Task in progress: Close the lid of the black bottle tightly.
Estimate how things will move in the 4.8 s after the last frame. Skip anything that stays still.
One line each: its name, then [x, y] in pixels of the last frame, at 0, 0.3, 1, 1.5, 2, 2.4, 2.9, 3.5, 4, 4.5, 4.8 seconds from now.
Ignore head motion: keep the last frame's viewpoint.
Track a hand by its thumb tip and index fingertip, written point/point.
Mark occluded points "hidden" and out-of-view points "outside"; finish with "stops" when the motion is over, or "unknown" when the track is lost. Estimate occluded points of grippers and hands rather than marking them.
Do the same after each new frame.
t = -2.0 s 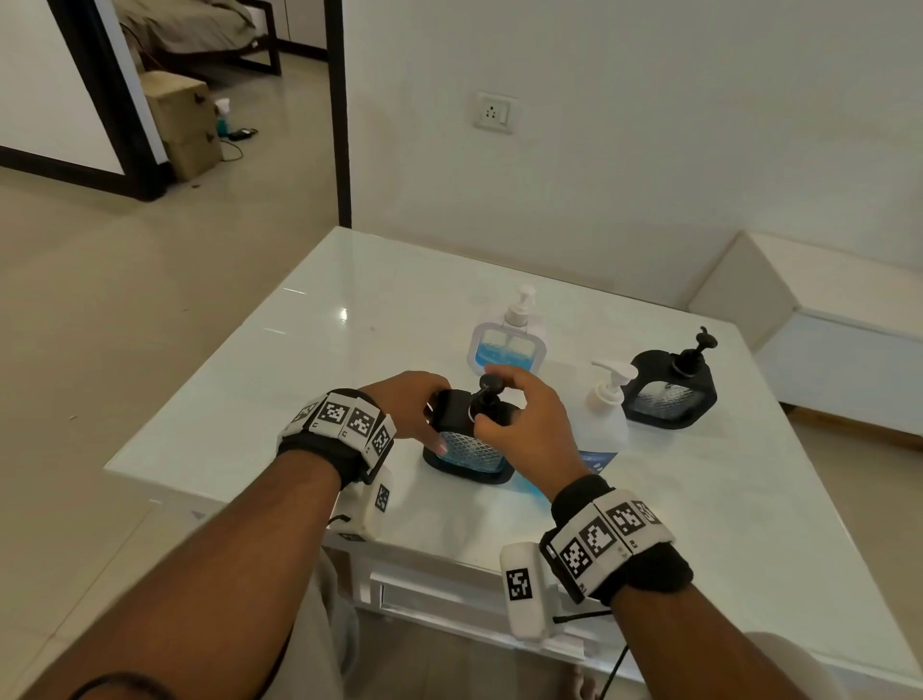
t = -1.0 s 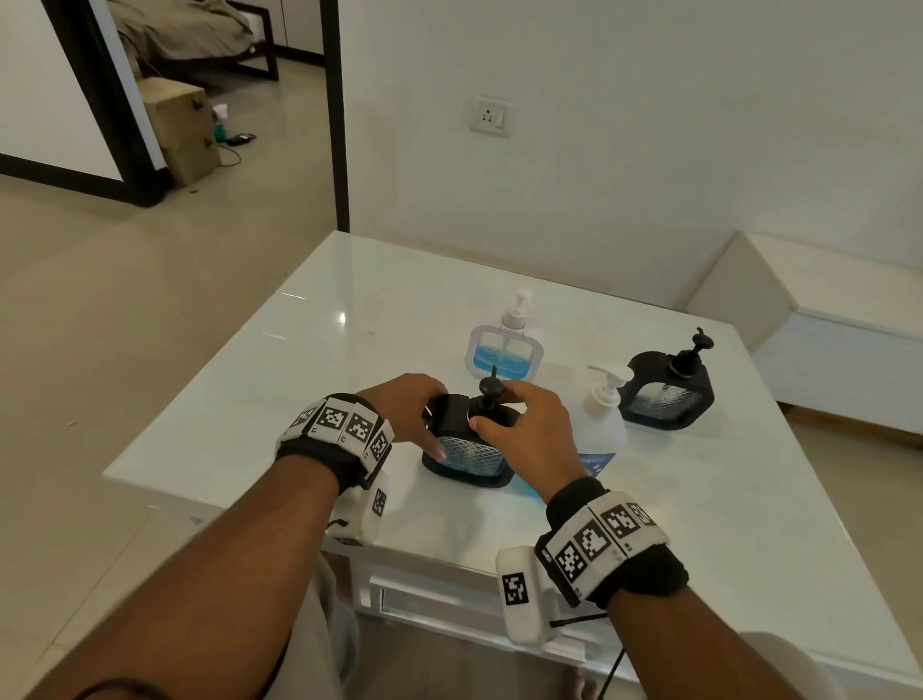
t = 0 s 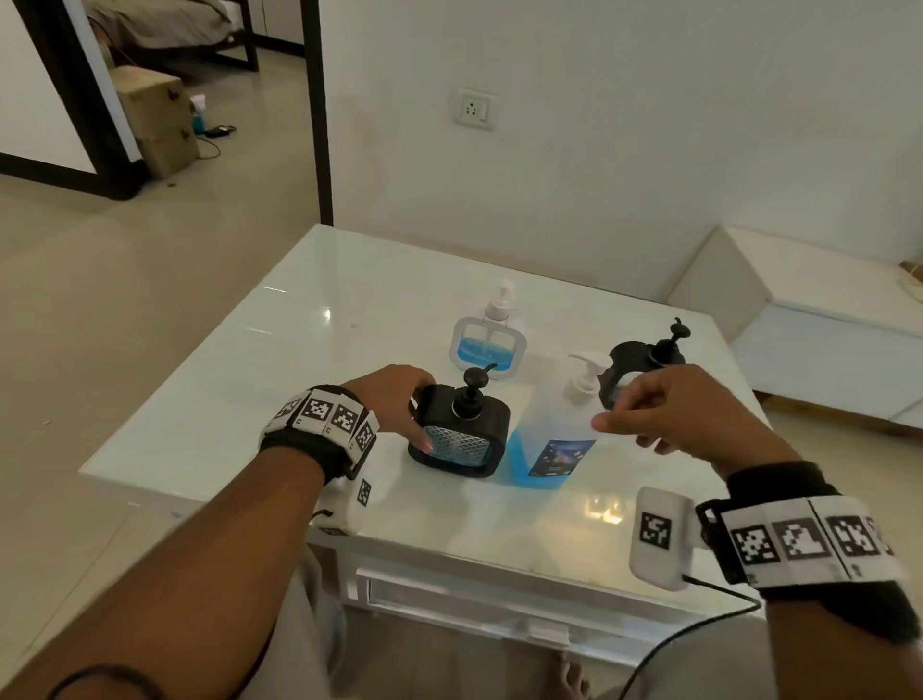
black square dispenser bottle with pump: [460, 432] [458, 432] [457, 431] [453, 431] [479, 434] [522, 444] [560, 393] [561, 363] stops
large clear pump bottle of blue liquid: [557, 430] [560, 432] [663, 448] [687, 454] [697, 445] stops
left hand: [433, 448]/[437, 400] [432, 450]/[440, 401] [420, 452]/[435, 403] [418, 453]/[429, 406] [444, 457]/[453, 410] [497, 465]/[499, 413] [508, 444]/[506, 397] [501, 429]/[497, 389] stops
right hand: [590, 421]/[612, 418] [577, 456]/[580, 379] [683, 471]/[689, 412] [700, 473]/[718, 405] [656, 443]/[659, 406] [535, 448]/[557, 404] [575, 393]/[592, 363] [581, 360]/[594, 324] [578, 356]/[589, 325] [578, 355]/[590, 321] [598, 357]/[606, 335]

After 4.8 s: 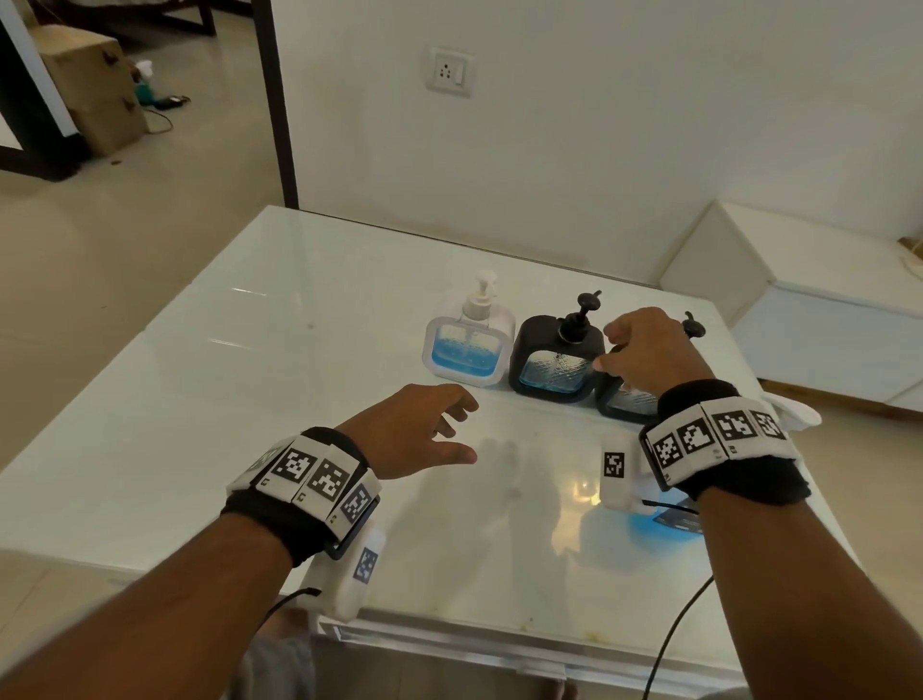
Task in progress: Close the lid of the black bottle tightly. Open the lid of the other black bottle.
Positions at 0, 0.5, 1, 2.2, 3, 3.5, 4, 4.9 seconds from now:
black square dispenser bottle: [632, 390] [632, 390] [632, 390] [632, 390] [632, 390] [645, 380] [636, 398] [522, 464]
black pump lid with tube: [691, 329] [691, 329] [691, 329] [691, 329] [691, 329] [677, 343] [676, 360] [546, 426]
left hand: [478, 457]/[476, 410] [481, 462]/[480, 419] [497, 472]/[502, 431] [492, 473]/[495, 434] [483, 461]/[483, 423] [480, 454]/[481, 418] [480, 460]/[483, 422] [490, 498]/[497, 411]
right hand: [597, 362]/[605, 335] [810, 306]/[807, 297] [771, 418]/[755, 397] [777, 493]/[786, 406] [648, 363]/[714, 324] [613, 364]/[697, 362] [610, 382]/[705, 381] [483, 469]/[574, 437]

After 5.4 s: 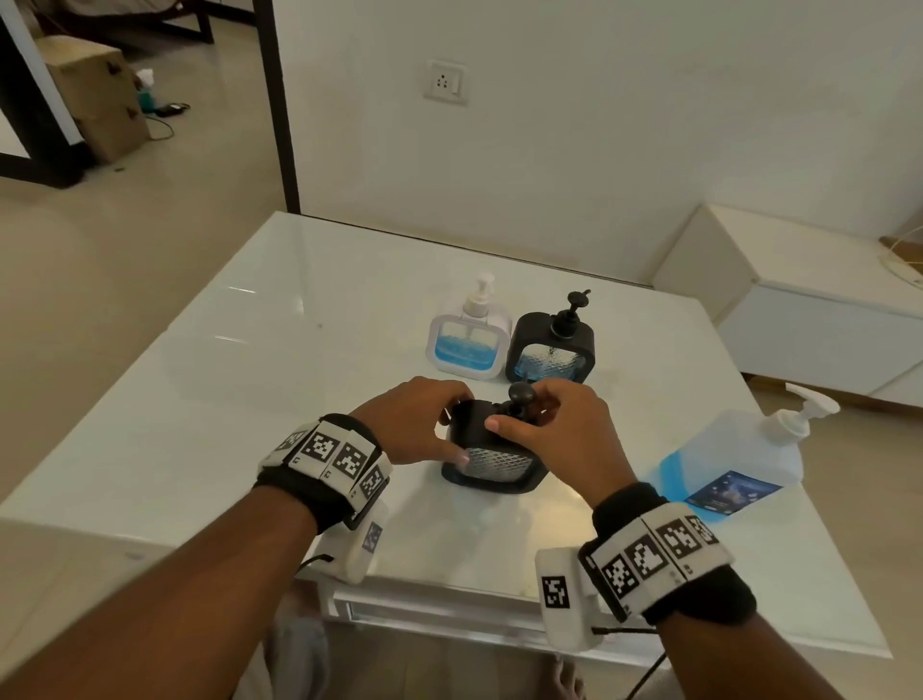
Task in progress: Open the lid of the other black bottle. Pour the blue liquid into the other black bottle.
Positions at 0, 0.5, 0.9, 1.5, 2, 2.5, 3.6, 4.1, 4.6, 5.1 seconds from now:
black pump lid with tube: [521, 404] [501, 404] [503, 404] [505, 402] [551, 364] [600, 358] [615, 447] [630, 450] [626, 467] [626, 467]
left hand: [472, 458]/[472, 408] [456, 451]/[466, 397] [457, 454]/[463, 405] [456, 456]/[462, 403] [457, 459]/[461, 402] [450, 461]/[456, 405] [446, 474]/[444, 422] [447, 477]/[443, 420] [445, 482]/[445, 414] [462, 471]/[450, 417]
right hand: [488, 415]/[516, 401] [488, 431]/[499, 370] [479, 426]/[500, 375] [485, 423]/[504, 386] [533, 381]/[538, 356] [607, 346]/[594, 354] [596, 459]/[633, 453] [619, 466]/[647, 451] [726, 485]/[759, 501] [723, 468]/[799, 444]

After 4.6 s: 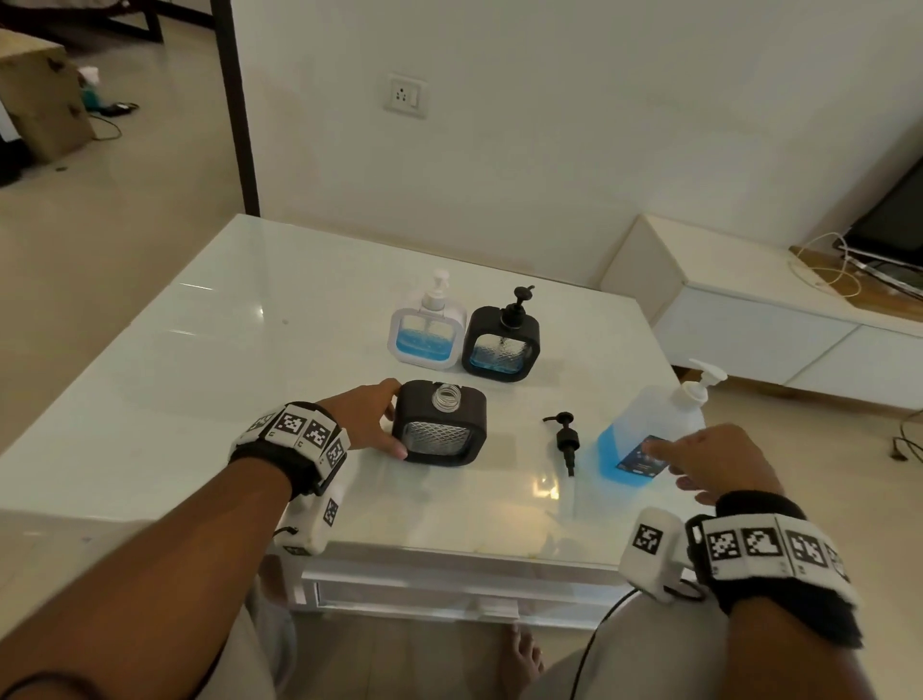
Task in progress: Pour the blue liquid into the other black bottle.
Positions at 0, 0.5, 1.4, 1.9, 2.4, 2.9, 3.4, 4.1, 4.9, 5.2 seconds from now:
black square dispenser bottle: [440, 423] [439, 424] [444, 422] [444, 406] [439, 394] [424, 377] [431, 368] [442, 367] [452, 348] [446, 343]
large clear pump bottle of blue liquid: [650, 434] [655, 433] [647, 434] [653, 430] [543, 397] [508, 407] stops
left hand: [406, 457]/[405, 399] [421, 447]/[410, 400] [424, 454]/[413, 403] [429, 433]/[416, 392] [427, 417]/[412, 374] [411, 385]/[398, 341] [414, 372]/[407, 325] [437, 364]/[432, 308] [428, 364]/[413, 327] [422, 358]/[406, 320]
right hand: [644, 446]/[671, 458] [644, 434]/[704, 412] [618, 432]/[662, 433] [618, 425]/[670, 428] [521, 393]/[571, 387] [477, 411]/[543, 403] [477, 412]/[531, 371] [481, 387]/[492, 348] [486, 381]/[507, 336] [506, 341]/[513, 329]

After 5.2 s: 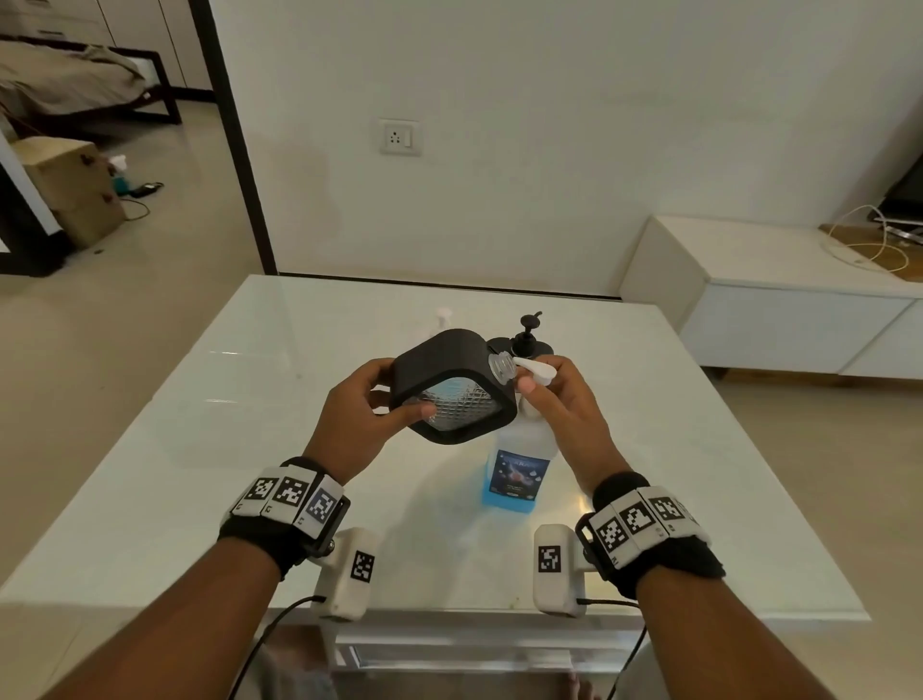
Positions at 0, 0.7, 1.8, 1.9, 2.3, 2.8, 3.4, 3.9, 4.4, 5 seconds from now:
left hand: [430, 406]/[410, 368] [424, 402]/[406, 362] [442, 407]/[422, 359] stops
right hand: [514, 380]/[522, 365] [535, 380]/[518, 378] [543, 321]/[523, 357] [540, 328]/[521, 360] [525, 332]/[526, 364] [527, 334]/[526, 362] [531, 336]/[534, 364] [524, 313]/[515, 362] [535, 323]/[517, 356] [535, 320]/[526, 353]

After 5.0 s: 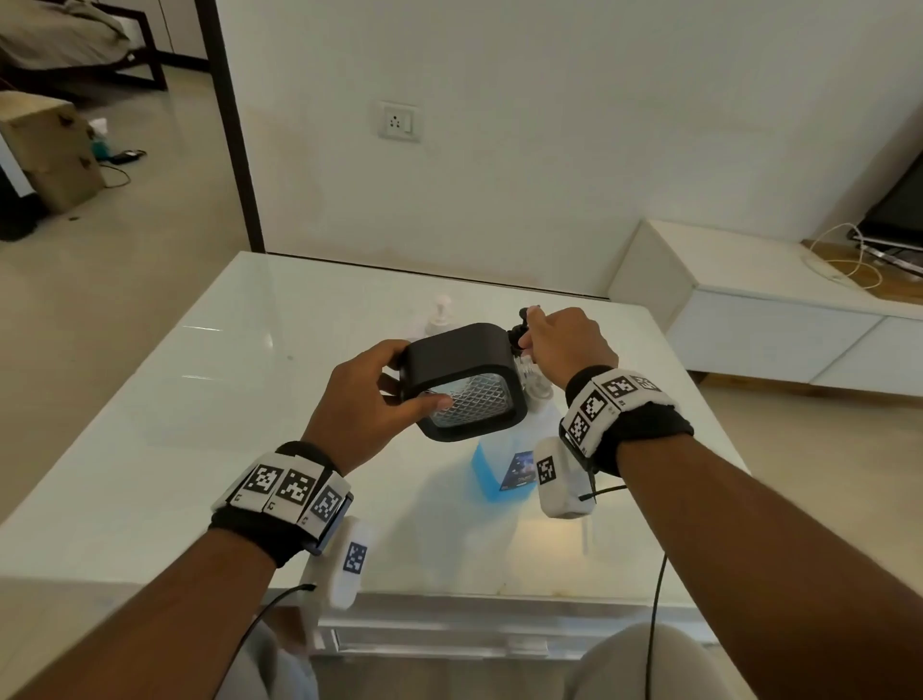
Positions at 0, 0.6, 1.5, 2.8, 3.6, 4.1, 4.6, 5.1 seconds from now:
right hand: [535, 312]/[525, 345] [532, 340]/[525, 349] [528, 325]/[517, 349] [523, 322]/[507, 342] [526, 322]/[513, 349] [526, 329]/[517, 358] [522, 319]/[506, 359] [523, 326]/[521, 357]

